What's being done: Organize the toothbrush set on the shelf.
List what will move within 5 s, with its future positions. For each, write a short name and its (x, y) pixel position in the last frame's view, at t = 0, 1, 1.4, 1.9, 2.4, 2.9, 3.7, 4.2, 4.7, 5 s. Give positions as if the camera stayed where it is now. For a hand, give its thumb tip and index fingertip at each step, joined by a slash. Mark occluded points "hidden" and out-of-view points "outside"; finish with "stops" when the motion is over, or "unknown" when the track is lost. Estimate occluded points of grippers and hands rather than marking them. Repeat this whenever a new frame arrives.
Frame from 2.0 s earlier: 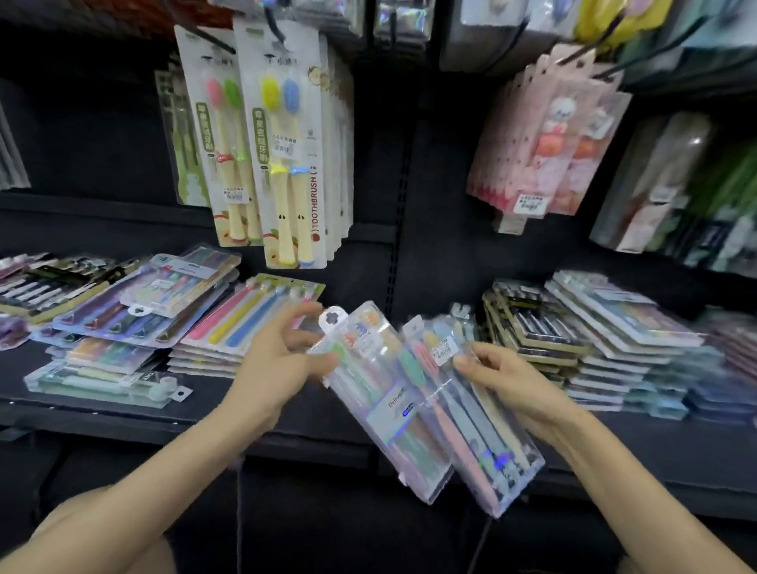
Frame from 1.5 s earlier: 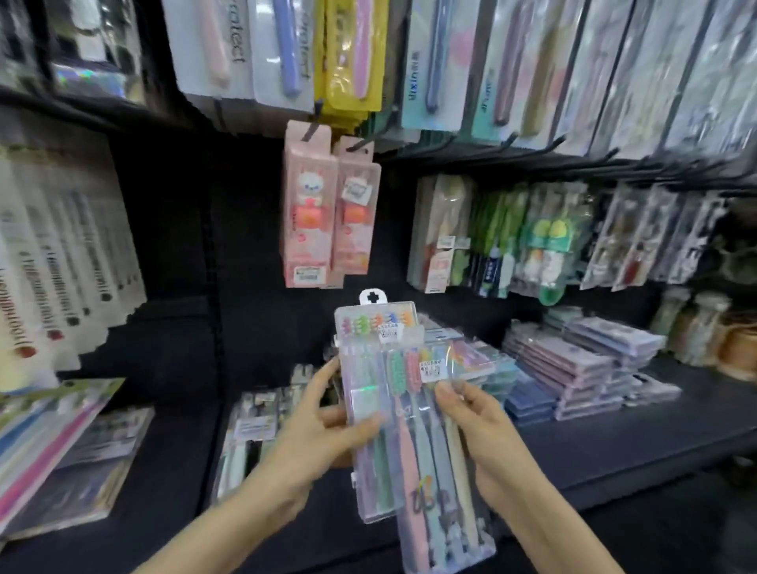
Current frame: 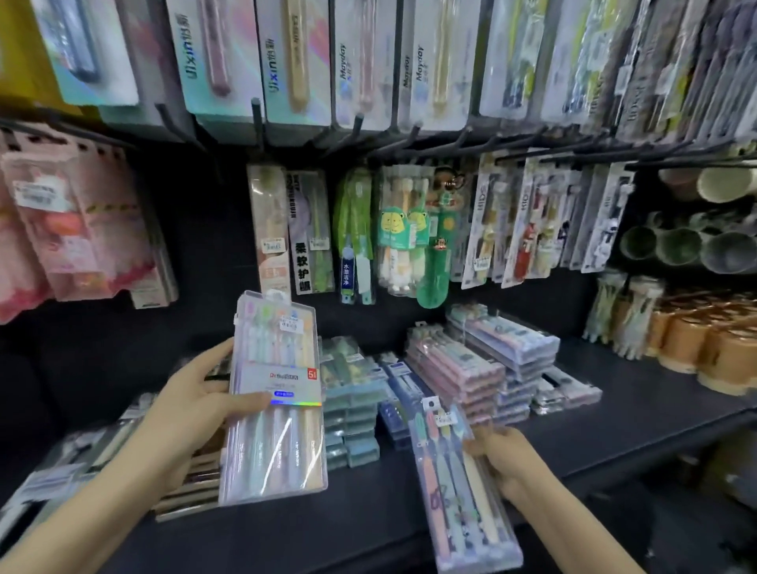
clear four-pack toothbrush box: (461, 488) (491, 488) (590, 463) (511, 330) (499, 316) stops
clear case of pastel toothbrushes: (274, 396) (376, 402) (389, 400) (396, 388) (387, 399) (397, 396) (287, 341) stops
left hand: (272, 403)/(259, 334) (386, 406)/(370, 344) (401, 403)/(383, 341) (409, 384)/(386, 327) (391, 391)/(370, 341) (309, 390)/(306, 383) (50, 526)/(62, 512) outside outside outside
right hand: (459, 448)/(468, 443) (494, 483)/(509, 476) (629, 463)/(620, 449) (546, 312)/(551, 323) (533, 313)/(531, 312) (422, 406)/(414, 381) (192, 390)/(198, 384) outside outside/(23, 481) outside/(37, 467)

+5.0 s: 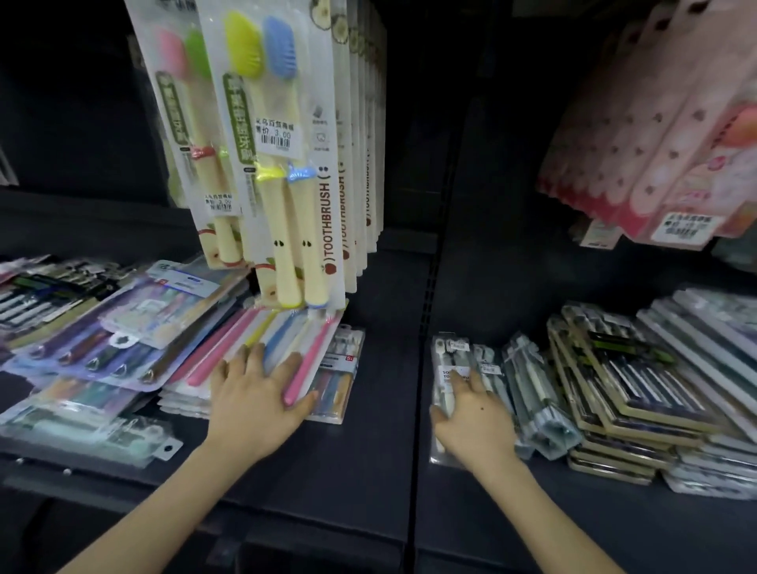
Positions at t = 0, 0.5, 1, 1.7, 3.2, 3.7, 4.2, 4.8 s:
clear case of pastel toothbrushes: (335, 373) (328, 372) (358, 462) (415, 514) outside hidden hidden hidden
card of bright multicolor toothbrushes: (260, 349) (260, 349) (260, 349) (260, 349) (260, 349) (260, 349) (266, 353) (350, 388)
left hand: (314, 395)/(291, 378) (293, 385)/(285, 343) (313, 419)/(296, 403) (408, 523)/(383, 506) (544, 420)/(521, 394) (302, 397)/(289, 383) (237, 382)/(241, 382) (241, 394)/(232, 390)
right hand: (431, 403)/(452, 370) (320, 395)/(340, 364) (361, 520)/(366, 452) (468, 547)/(460, 527) outside/(752, 360) (421, 387)/(425, 373) (271, 377)/(289, 365) (392, 405)/(395, 392)

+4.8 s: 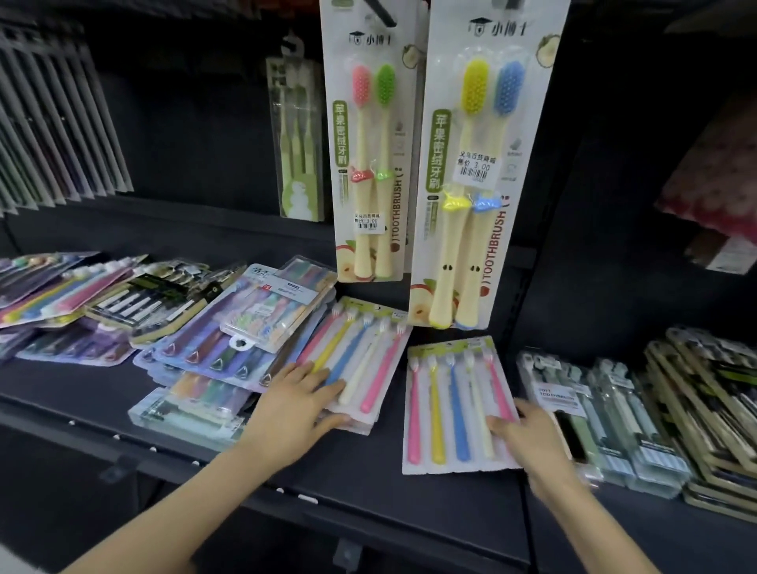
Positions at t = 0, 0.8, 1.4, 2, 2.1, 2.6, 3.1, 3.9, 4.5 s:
clear case of pastel toothbrushes: (278, 303) (278, 303) (278, 303) (278, 303) (278, 303) (278, 303) (278, 303) (359, 370) outside
card of bright multicolor toothbrushes: (455, 402) (462, 471) stops
card of bright multicolor toothbrushes: (355, 355) (451, 396) (460, 452) stops
bunch of bright multicolor toothbrush cards: hidden (341, 360) (341, 360) (331, 361) (330, 362) (329, 359) (448, 372) stops
left hand: (352, 402)/(331, 396) (297, 404)/(293, 368) (282, 364)/(279, 322) (278, 360)/(263, 311) (278, 360)/(263, 312) (279, 357)/(260, 316) (255, 334)/(236, 318) (314, 431)/(296, 385) (551, 433)/(514, 425)
right hand: (491, 421)/(490, 408) (490, 409)/(496, 406) (354, 362)/(378, 377) (327, 383)/(359, 376) (327, 383)/(359, 368) (332, 366)/(355, 366) (466, 390)/(481, 380) (334, 402)/(361, 345) outside

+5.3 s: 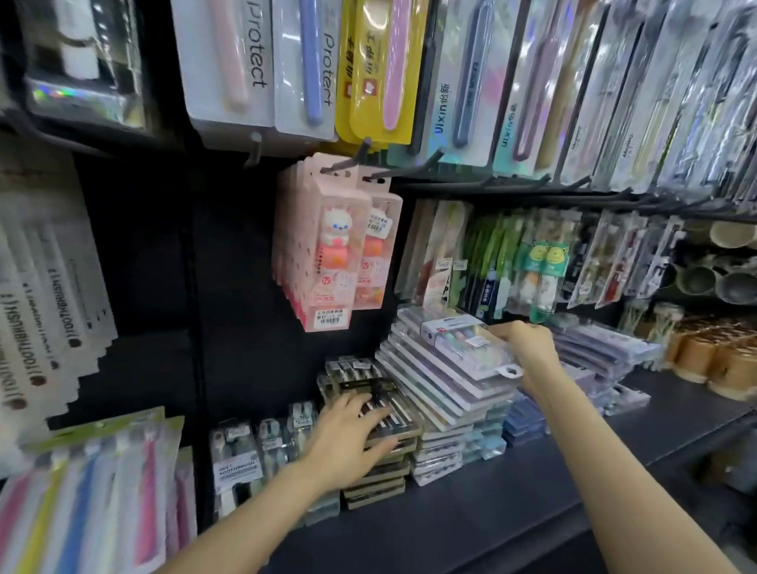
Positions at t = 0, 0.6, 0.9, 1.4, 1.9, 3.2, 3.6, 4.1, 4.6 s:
clear case of pastel toothbrushes: (467, 346) (445, 344) stops
left hand: (396, 437)/(391, 398) (312, 448)/(305, 445) outside outside outside outside outside outside outside/(85, 560)
right hand: (498, 334)/(490, 331) (384, 369)/(377, 367) (99, 552)/(111, 530) outside outside outside outside outside outside

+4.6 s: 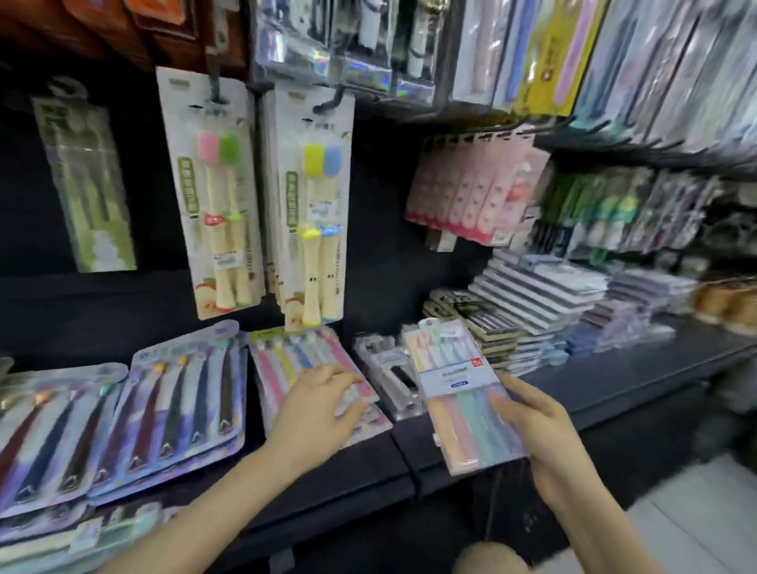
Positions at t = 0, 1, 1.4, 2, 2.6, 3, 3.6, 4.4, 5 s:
clear case of pastel toothbrushes: (461, 394) (453, 383) (433, 381) (485, 370) (586, 327) (633, 277) (608, 251) (607, 257) hidden
left hand: (367, 396)/(365, 377) (380, 381)/(356, 364) (411, 354)/(389, 336) (461, 348)/(452, 330) (536, 312)/(517, 305) (541, 262)/(535, 263) (511, 324)/(498, 310) (467, 356)/(460, 346) (139, 503)/(105, 510)
right hand: (486, 400)/(477, 379) (481, 376)/(481, 376) (468, 384)/(457, 377) (474, 402)/(499, 329) (619, 379)/(605, 316) (640, 326)/(642, 288) (609, 268)/(617, 254) (596, 325)/(584, 317) (255, 467)/(246, 446)

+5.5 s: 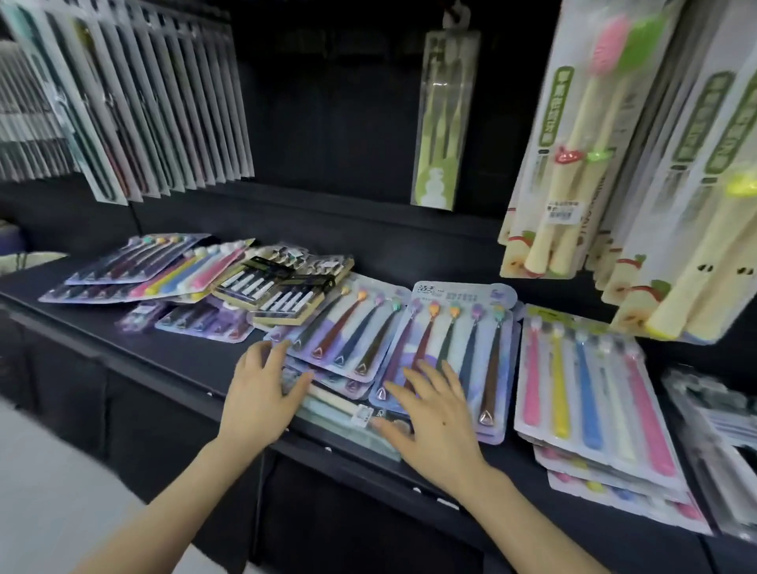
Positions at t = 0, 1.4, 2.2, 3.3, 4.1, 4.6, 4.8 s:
purple card of dark toothbrushes: (349, 325) (452, 334) stops
gold and black toothbrush case: (302, 290) (317, 303) (336, 312) (367, 336) (489, 446) outside outside
gold and black toothbrush case: (260, 276) (260, 276) (260, 276) (267, 277) (421, 433) outside outside
left hand: (312, 367)/(285, 341) (319, 323)/(308, 297) (311, 327)/(310, 289) (266, 278)/(239, 282) (411, 453)/(406, 419) outside outside
right hand: (375, 402)/(391, 395) (499, 369)/(501, 347) (341, 309)/(365, 290) (386, 334)/(400, 298) (528, 435)/(534, 421) outside outside

